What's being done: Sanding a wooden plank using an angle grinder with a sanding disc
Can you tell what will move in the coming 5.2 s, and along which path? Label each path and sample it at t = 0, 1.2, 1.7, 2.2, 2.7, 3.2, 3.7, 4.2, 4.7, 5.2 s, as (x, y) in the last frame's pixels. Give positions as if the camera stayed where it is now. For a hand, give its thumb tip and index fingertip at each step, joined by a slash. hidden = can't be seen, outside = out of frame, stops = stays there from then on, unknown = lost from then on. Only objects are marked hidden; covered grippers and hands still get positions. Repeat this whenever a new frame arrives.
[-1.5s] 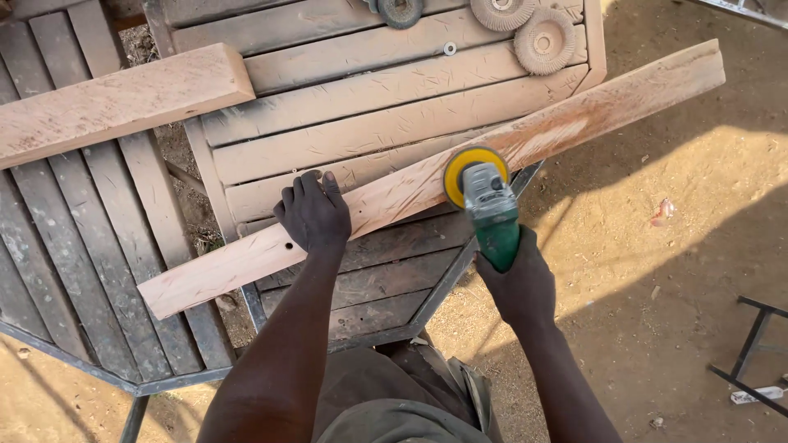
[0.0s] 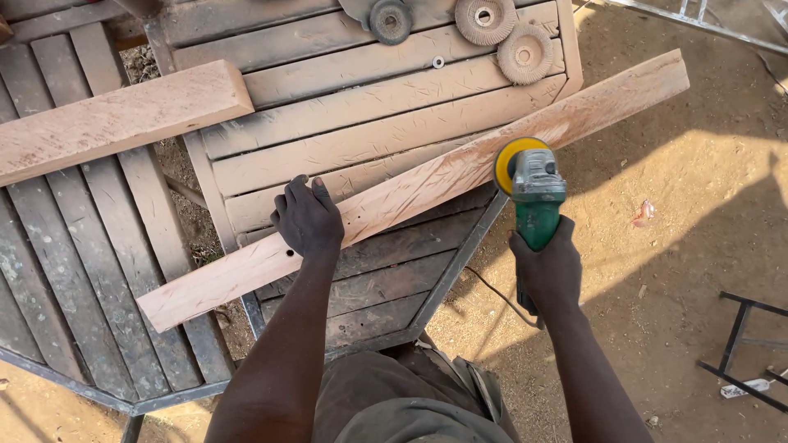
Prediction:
green angle grinder with yellow sanding disc: (536, 207) (446, 211) (598, 176) (412, 235) (558, 218) (332, 286) (493, 241) (328, 300) (486, 260) (251, 320)
long wooden plank with two holes: (416, 190) (407, 193) (406, 195) (413, 193) (415, 185) (419, 186) (414, 198) (416, 192) (419, 189) (402, 204)
left hand: (318, 178)/(306, 180) (318, 176)/(305, 180) (321, 177)/(308, 179) (282, 188)/(278, 184) (205, 300)/(157, 315) (202, 293)/(149, 314) (205, 299)/(150, 314) (199, 306)/(155, 311) (199, 305)/(169, 315) (169, 324)/(148, 319)
right hand: (510, 235)/(551, 224) (447, 250)/(475, 211) (568, 192)/(612, 188) (417, 276)/(441, 234) (536, 239)/(576, 226) (345, 325)/(367, 282) (470, 266)/(517, 251) (335, 345)/(362, 295) (461, 284)/(506, 267) (260, 359)/(283, 310)

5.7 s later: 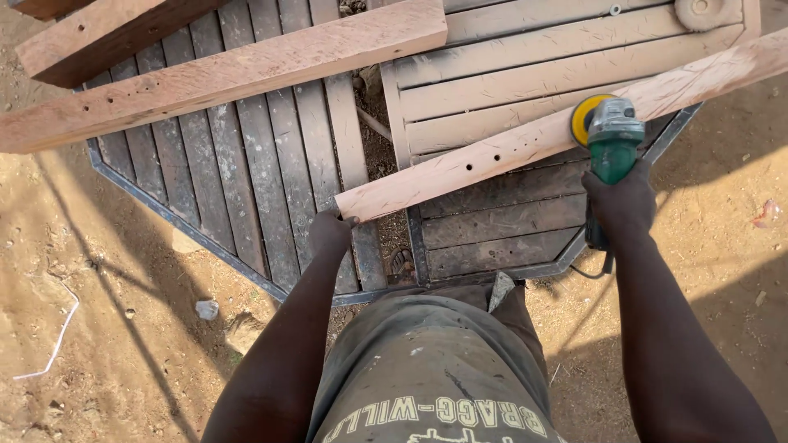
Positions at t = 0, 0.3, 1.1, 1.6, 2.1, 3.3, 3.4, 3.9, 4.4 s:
green angle grinder with yellow sanding disc: (611, 155) (454, 183) (495, 169) (446, 195) (453, 196) (522, 193) (510, 194) (459, 206) (574, 172)
long wooden plank with two holes: (576, 126) (568, 126) (571, 122) (552, 131) (547, 136) (534, 143) (535, 142) (545, 135) (590, 111)
left hand: (357, 220)/(344, 215) (340, 210)/(336, 214) (337, 232)/(337, 217) (334, 243)/(338, 216) (336, 245)/(341, 216) (327, 229)/(331, 215) (329, 227)/(333, 213) (326, 236)/(314, 231) (378, 212)/(373, 177)
right hand: (585, 174)/(627, 170) (451, 218)/(480, 190) (477, 200)/(512, 184) (441, 226)/(472, 199) (444, 229)/(477, 205) (497, 216)/(538, 205) (488, 218)/(526, 206) (455, 240)/(485, 209) (550, 198)/(590, 184)

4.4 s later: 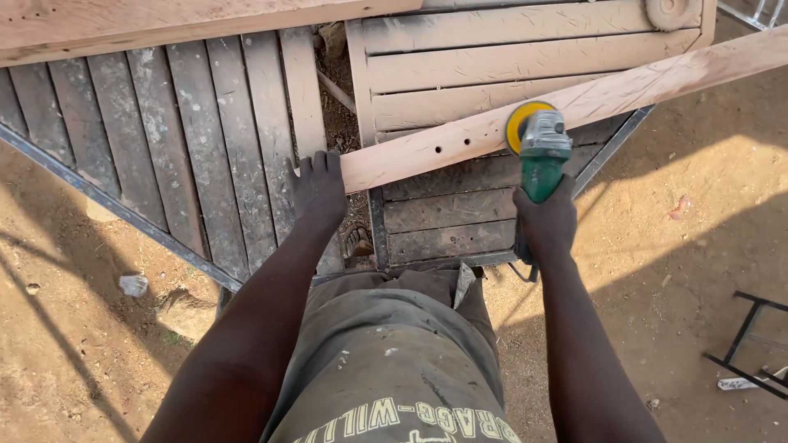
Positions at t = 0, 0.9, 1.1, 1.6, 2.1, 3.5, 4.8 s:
green angle grinder with yellow sanding disc: (540, 166) (557, 144) (475, 151) (622, 134) (602, 136) (633, 159) (687, 113)
long wooden plank with two holes: (566, 107) (449, 131) (462, 130) (486, 124) (485, 130) (505, 123) (481, 130)
left hand: (338, 193)/(334, 154) (309, 186)/(276, 172) (385, 172)/(353, 176) (393, 168)/(353, 172) (384, 173)/(342, 175) (390, 173)/(345, 174) (390, 174)/(343, 176)
right hand: (516, 191)/(554, 179) (527, 169)/(570, 161) (463, 187)/(496, 163) (599, 159)/(636, 146) (582, 171)/(617, 150) (613, 186)/(648, 168) (660, 137)/(700, 128)

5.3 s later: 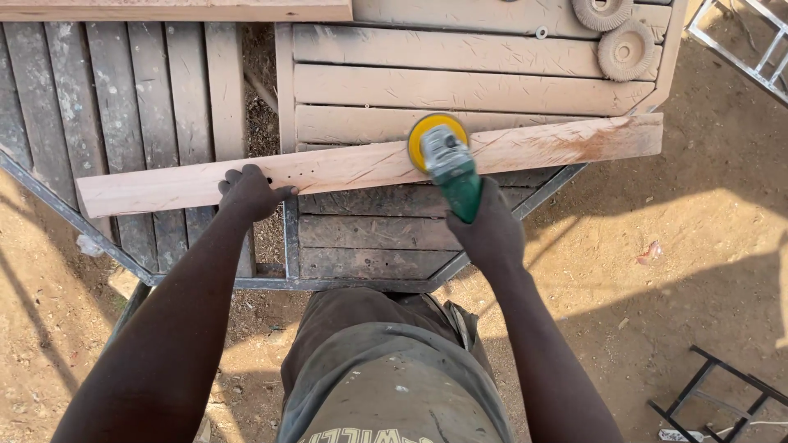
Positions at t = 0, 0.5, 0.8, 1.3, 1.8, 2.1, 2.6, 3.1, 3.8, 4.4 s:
green angle grinder with yellow sanding disc: (453, 174) (540, 177) (338, 198) (496, 216) (273, 230) (399, 227) (322, 206) (422, 213) (198, 217) (245, 234)
long wooden plank with two holes: (374, 165) (361, 166) (363, 166) (358, 169) (343, 172) (340, 173) (450, 166) (439, 169) (423, 175) (423, 175)
left hand: (304, 188)/(255, 184) (300, 191)/(258, 181) (251, 196)/(222, 188) (235, 195)/(205, 190) (167, 190)/(134, 179) (128, 178)/(89, 182) (161, 174)/(202, 182) (141, 187)/(200, 189) (125, 216)/(183, 207) (134, 229)/(189, 216)
right hand: (450, 215)/(482, 183) (509, 199)/(550, 196) (337, 237)/(367, 201) (463, 229)/(506, 233) (273, 268)/(304, 230) (372, 255)/(417, 242) (309, 244)/(346, 218) (395, 237)/(437, 230) (205, 254)/(235, 216) (236, 272)/(272, 241)

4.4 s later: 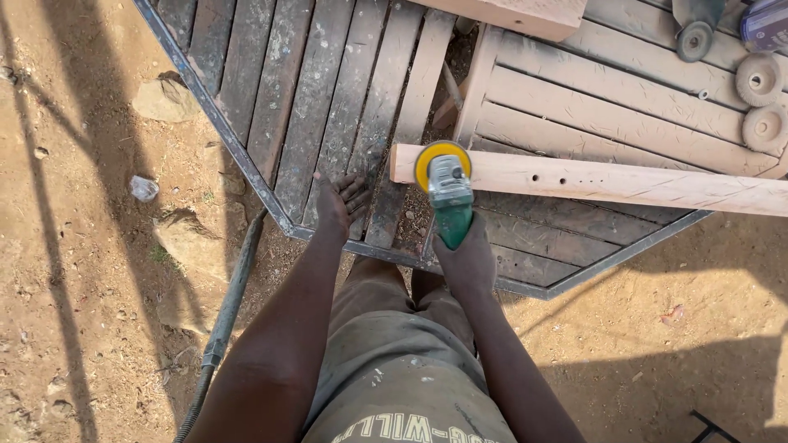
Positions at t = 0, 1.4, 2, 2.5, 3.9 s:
green angle grinder with yellow sanding disc: (449, 202) (624, 231) (567, 192) (770, 210) (749, 234)
long wooden plank with two holes: (630, 186) (538, 167) (516, 162) (554, 160) (606, 157)
left hand: (315, 175)/(353, 177) (284, 167)/(289, 125) (409, 137)/(397, 120) (585, 121)/(559, 119) (569, 128)/(549, 138)
right hand: (435, 235)/(470, 214) (594, 240)/(629, 247) (559, 226)/(588, 207) (745, 226)/(772, 229) (723, 252)/(743, 259)

